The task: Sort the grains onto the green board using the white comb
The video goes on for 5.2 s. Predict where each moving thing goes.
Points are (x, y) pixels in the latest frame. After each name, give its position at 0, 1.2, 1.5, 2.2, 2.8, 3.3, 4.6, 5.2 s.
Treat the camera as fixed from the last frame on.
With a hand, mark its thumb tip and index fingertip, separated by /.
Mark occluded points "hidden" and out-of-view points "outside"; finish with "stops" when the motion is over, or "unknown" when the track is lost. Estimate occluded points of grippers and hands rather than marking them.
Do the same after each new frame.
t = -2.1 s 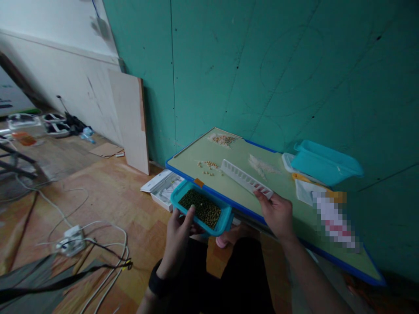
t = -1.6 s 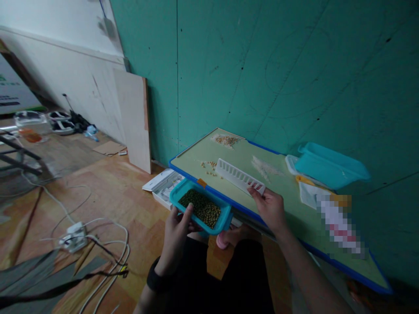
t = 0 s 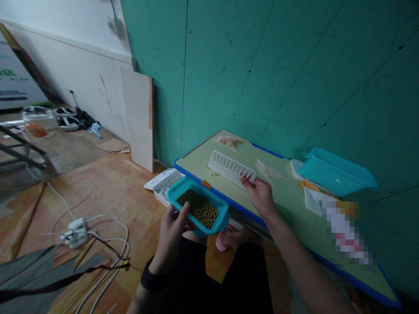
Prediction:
small teal container of beans: (198, 206) (195, 205) (194, 205) (195, 205) (190, 202) (189, 201) (220, 220) (219, 220)
white slotted comb scraper: (231, 169) (230, 164) (227, 165) (225, 167) (223, 181) (219, 180) (253, 171) (253, 171)
left hand: (191, 203)/(186, 208) (189, 203)/(185, 206) (189, 203)/(184, 206) (188, 202)/(185, 205) (181, 197)/(177, 201) (180, 198)/(176, 201) (214, 219)/(208, 218) (212, 220)/(207, 218)
right hand: (241, 177)/(239, 178) (238, 170)/(237, 174) (236, 170)/(235, 174) (234, 173)/(232, 176) (233, 190)/(231, 191) (229, 187)/(227, 188) (265, 175)/(262, 179) (265, 175)/(262, 178)

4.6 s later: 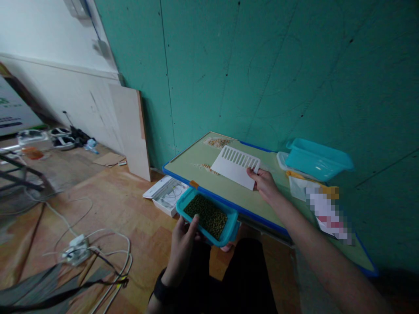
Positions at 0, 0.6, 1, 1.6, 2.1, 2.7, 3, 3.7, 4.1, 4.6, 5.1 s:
white slotted comb scraper: (236, 167) (236, 166) (234, 167) (230, 170) (232, 173) (231, 179) (231, 178) (229, 161) (228, 163) (224, 165) (222, 166)
left hand: (200, 215)/(197, 216) (198, 216)/(196, 216) (197, 217)/(196, 216) (197, 217)/(195, 217) (196, 216)/(195, 216) (194, 211)/(192, 213) (194, 209)/(193, 210) (195, 213)/(193, 215) stops
right hand: (245, 169)/(246, 173) (245, 168)/(246, 173) (244, 170)/(244, 175) (242, 172)/(243, 177) (244, 175)/(244, 179) (242, 184)/(243, 188) (241, 184)/(241, 185) (236, 163)/(240, 166) (235, 164)/(239, 167) (233, 166)/(235, 168) (233, 167)/(235, 170)

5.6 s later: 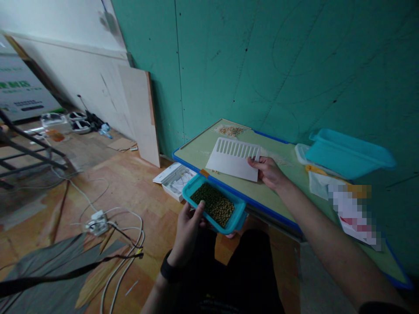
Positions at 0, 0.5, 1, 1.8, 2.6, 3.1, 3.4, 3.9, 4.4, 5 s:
small teal container of beans: (214, 204) (213, 204) (212, 202) (196, 195) (197, 196) (197, 196) (198, 196) (198, 195) (198, 196) (201, 196)
white slotted comb scraper: (233, 159) (235, 165) (243, 166) (230, 147) (227, 153) (225, 152) (223, 153) (219, 154) (220, 159) (236, 150)
left hand: (204, 202)/(202, 204) (203, 201)/(202, 203) (203, 199)/(202, 201) (187, 191)/(184, 195) (189, 193)/(187, 197) (189, 193)/(187, 197) (189, 193)/(187, 196) (189, 192)/(188, 195) stops
right hand: (246, 159)/(248, 163) (248, 166)/(249, 170) (252, 173)/(253, 174) (237, 148)/(242, 152) (235, 153)/(240, 156) (234, 152)/(238, 155) (232, 153)/(236, 156) (229, 155)/(232, 159) (231, 159)/(233, 163) (243, 155)/(246, 157)

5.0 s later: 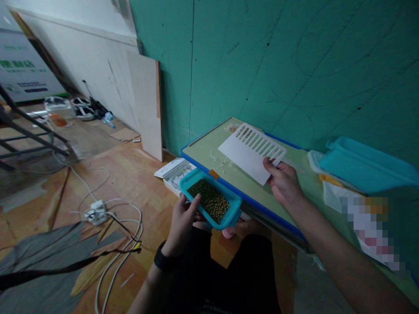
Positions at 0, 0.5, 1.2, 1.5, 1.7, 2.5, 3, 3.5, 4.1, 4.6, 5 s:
white slotted comb scraper: (252, 153) (251, 151) (240, 157) (242, 155) (239, 156) (235, 161) (235, 161) (235, 163) (229, 162) (229, 156) (192, 154)
right hand: (262, 159)/(262, 161) (258, 151)/(262, 156) (251, 158)/(253, 162) (252, 156)/(254, 161) (250, 156)/(252, 161) (248, 163)/(249, 167) (249, 164)/(249, 169) (249, 165)/(248, 170) (238, 170)/(236, 171) (236, 167)/(235, 168) (208, 169)/(199, 158)

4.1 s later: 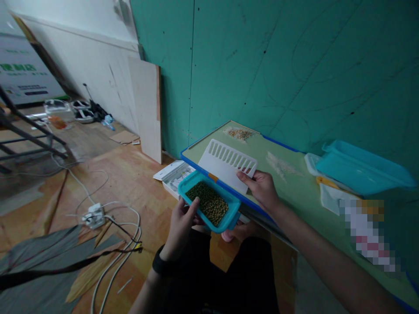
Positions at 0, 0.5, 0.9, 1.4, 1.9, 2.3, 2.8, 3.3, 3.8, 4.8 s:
small teal container of beans: (209, 201) (208, 201) (209, 204) (226, 222) (242, 224) (239, 222) stops
white slotted comb scraper: (228, 165) (227, 158) (192, 156) (214, 157) (253, 158) (271, 156) (277, 189) (285, 171) (291, 160) (286, 149)
left hand: (201, 198)/(196, 199) (200, 198)/(197, 200) (205, 200)/(200, 201) (221, 215)/(215, 215) (236, 221)/(230, 218) (232, 220)/(227, 217) (232, 220)/(227, 219) (234, 221)/(227, 220) (230, 220)/(225, 219) (230, 219)/(224, 220)
right hand: (236, 173)/(235, 174) (234, 169)/(233, 171) (207, 172)/(199, 161) (216, 170)/(214, 162) (268, 177)/(259, 166) (282, 171)/(277, 172) (297, 207)/(285, 195) (301, 184)/(292, 176) (299, 171)/(298, 167) (292, 156)/(293, 154)

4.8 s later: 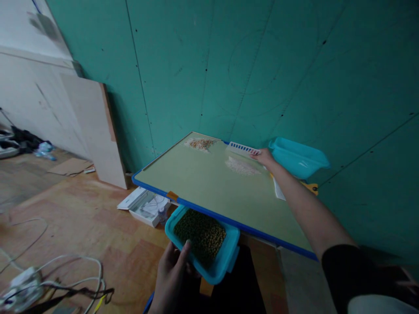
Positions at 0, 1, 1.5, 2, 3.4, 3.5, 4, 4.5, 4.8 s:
small teal container of beans: (202, 242) (202, 241) (191, 234) (172, 226) (169, 227) (171, 227) (175, 231) stops
white slotted comb scraper: (244, 152) (247, 152) (232, 150) (217, 148) (207, 140) (207, 139) (202, 136) stops
left hand: (192, 241)/(190, 242) (190, 242)/(189, 242) (182, 236)/(181, 239) (165, 226)/(163, 231) (160, 229)/(160, 232) (161, 229)/(161, 232) (165, 230)/(165, 235) stops
right hand: (250, 156)/(250, 154) (251, 157)/(254, 153) (231, 156)/(232, 154) (216, 154)/(217, 153) (212, 144)/(213, 142) (211, 144)/(213, 141) (206, 141)/(208, 138) stops

